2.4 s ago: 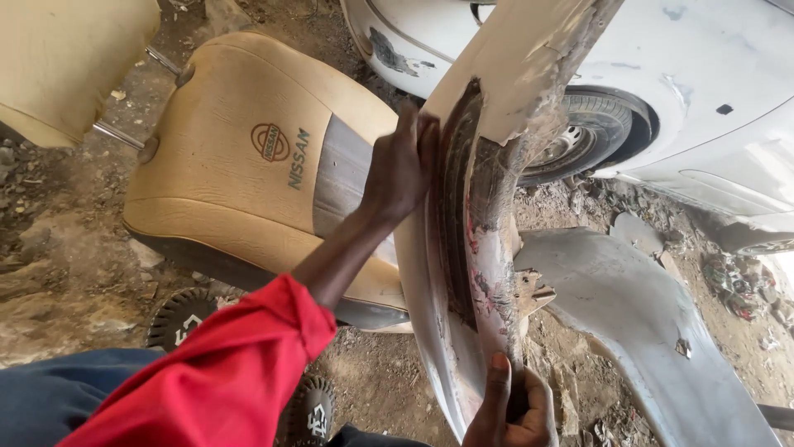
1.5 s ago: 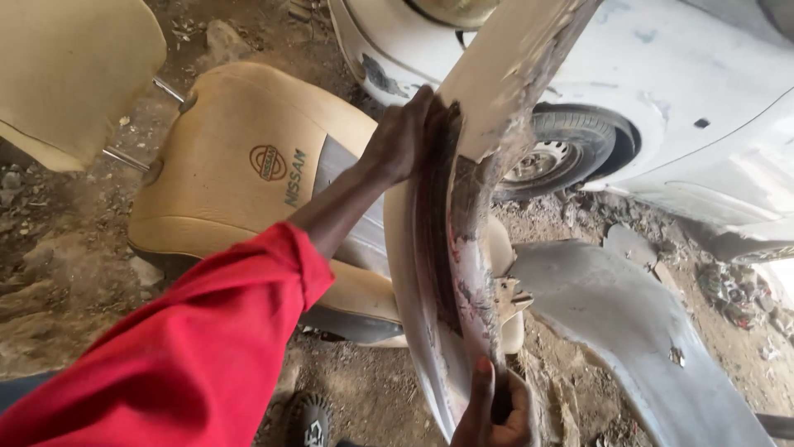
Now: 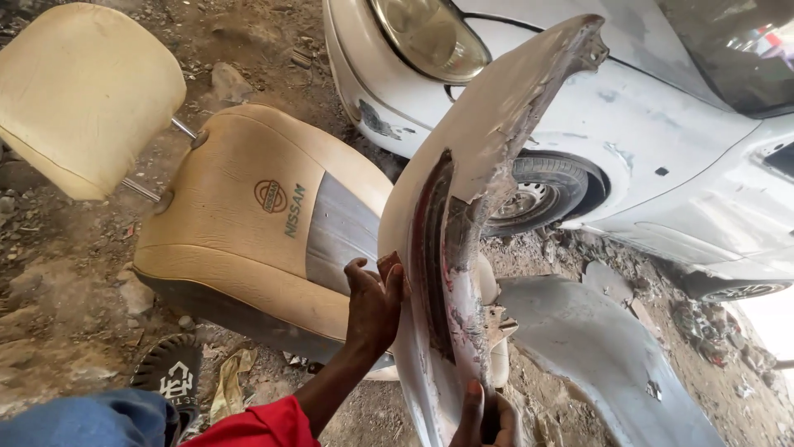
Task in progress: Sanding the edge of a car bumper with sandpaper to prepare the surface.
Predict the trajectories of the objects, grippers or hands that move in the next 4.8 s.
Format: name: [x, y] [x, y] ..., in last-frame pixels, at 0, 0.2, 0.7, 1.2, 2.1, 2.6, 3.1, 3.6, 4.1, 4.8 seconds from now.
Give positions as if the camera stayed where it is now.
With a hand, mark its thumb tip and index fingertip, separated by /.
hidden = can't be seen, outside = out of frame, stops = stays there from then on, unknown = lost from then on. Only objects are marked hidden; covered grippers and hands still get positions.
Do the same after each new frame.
folded reddish-brown sandpaper: [388, 266] [400, 268] [397, 275] [403, 263] [407, 274] [407, 276] [396, 283] [400, 292] [399, 315] [396, 225]
left hand: [396, 271]/[372, 261] [409, 276]/[400, 257] [414, 308]/[412, 285] [416, 299]/[408, 267] [417, 287]/[403, 252] [416, 296]/[410, 265] [412, 280]/[403, 263] [413, 293]/[408, 274] [415, 321]/[410, 292] [399, 244]/[408, 206]

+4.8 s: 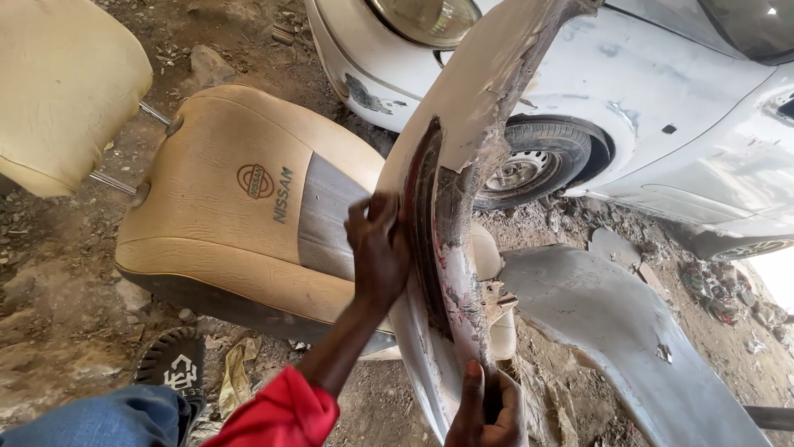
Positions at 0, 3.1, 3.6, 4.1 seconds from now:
folded reddish-brown sandpaper: [387, 202] [397, 231] [317, 195] [303, 180]
left hand: [391, 222]/[399, 181] [421, 252]/[369, 203] [343, 197]/[293, 179] [317, 190]/[284, 168]

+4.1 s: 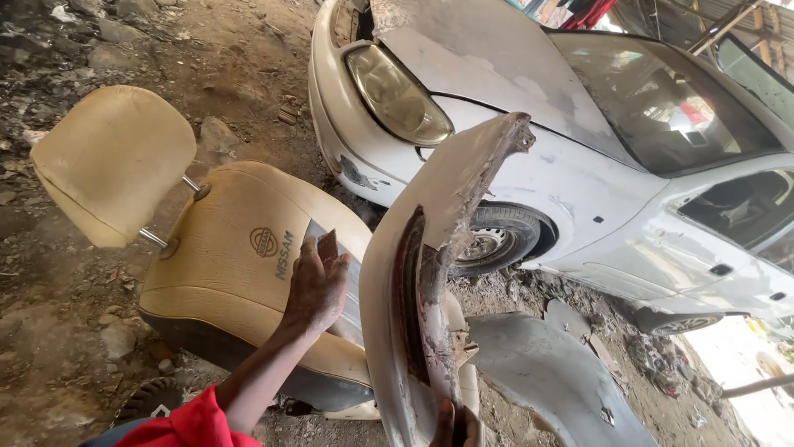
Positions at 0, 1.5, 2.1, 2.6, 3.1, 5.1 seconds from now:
folded reddish-brown sandpaper: [328, 247] [395, 367] [434, 387] [442, 391] [490, 405] outside
left hand: [341, 255]/[311, 236] [405, 398]/[394, 358] [401, 374]/[401, 375] [417, 395]/[421, 380] [394, 415]/[394, 372] unknown
right hand: [444, 404]/[454, 405] [384, 404]/[407, 377] [436, 407]/[450, 391] [442, 406]/[460, 391] [489, 420]/[489, 402] outside

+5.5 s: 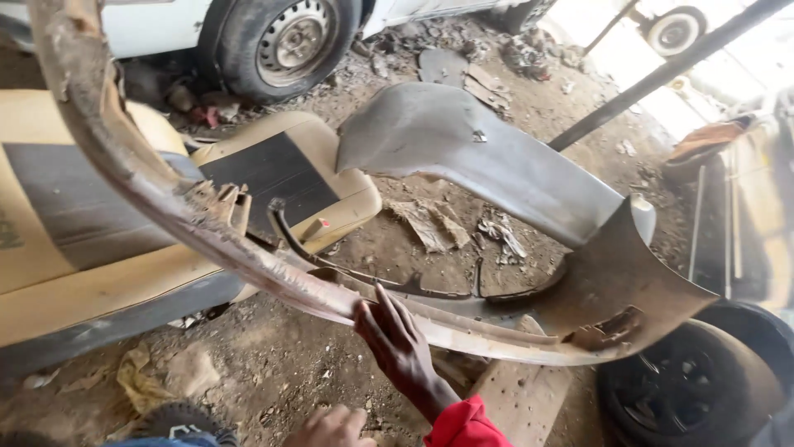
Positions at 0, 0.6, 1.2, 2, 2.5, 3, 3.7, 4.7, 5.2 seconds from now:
folded reddish-brown sandpaper: [370, 310] [423, 321] [418, 322] [463, 340] [367, 312] [448, 335] [419, 324] [490, 353] [482, 359]
left hand: [374, 441]/[363, 412] [307, 406]/[303, 399] [322, 403]/[312, 392] [325, 403]/[312, 396] [321, 404]/[313, 401] [330, 400]/[319, 395] [322, 405]/[310, 401] [316, 403]/[299, 399] [298, 410]/[283, 408]
right hand: [368, 331]/[367, 310] [434, 350]/[429, 331] [439, 350]/[427, 324] [467, 359]/[461, 334] [371, 331]/[369, 309] [433, 358]/[430, 332] [436, 355]/[427, 330] [481, 369]/[491, 349] [478, 379]/[493, 359]

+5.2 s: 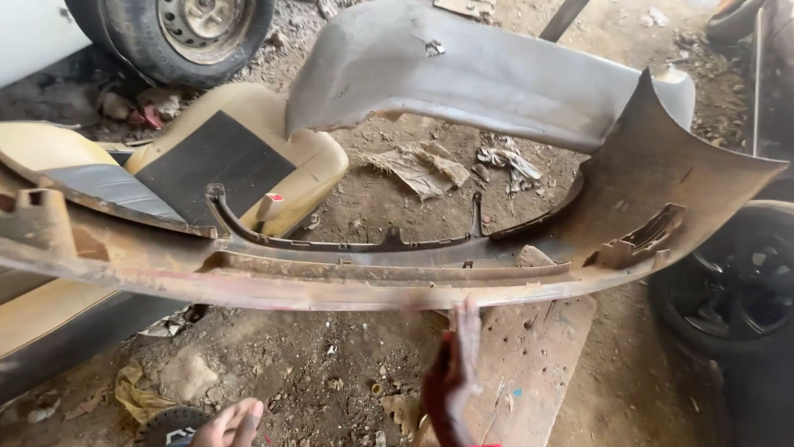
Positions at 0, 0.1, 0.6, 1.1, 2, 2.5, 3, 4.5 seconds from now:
folded reddish-brown sandpaper: [460, 313] [489, 319] [506, 311] [227, 296] [157, 291] [231, 297] [298, 303] [410, 302]
right hand: [461, 338]/[470, 312] [482, 337]/[494, 313] [491, 322]/[503, 300] [266, 340]/[234, 298] [241, 336]/[208, 297] [41, 293]/outside [329, 331]/[315, 310] [415, 329]/[410, 299]

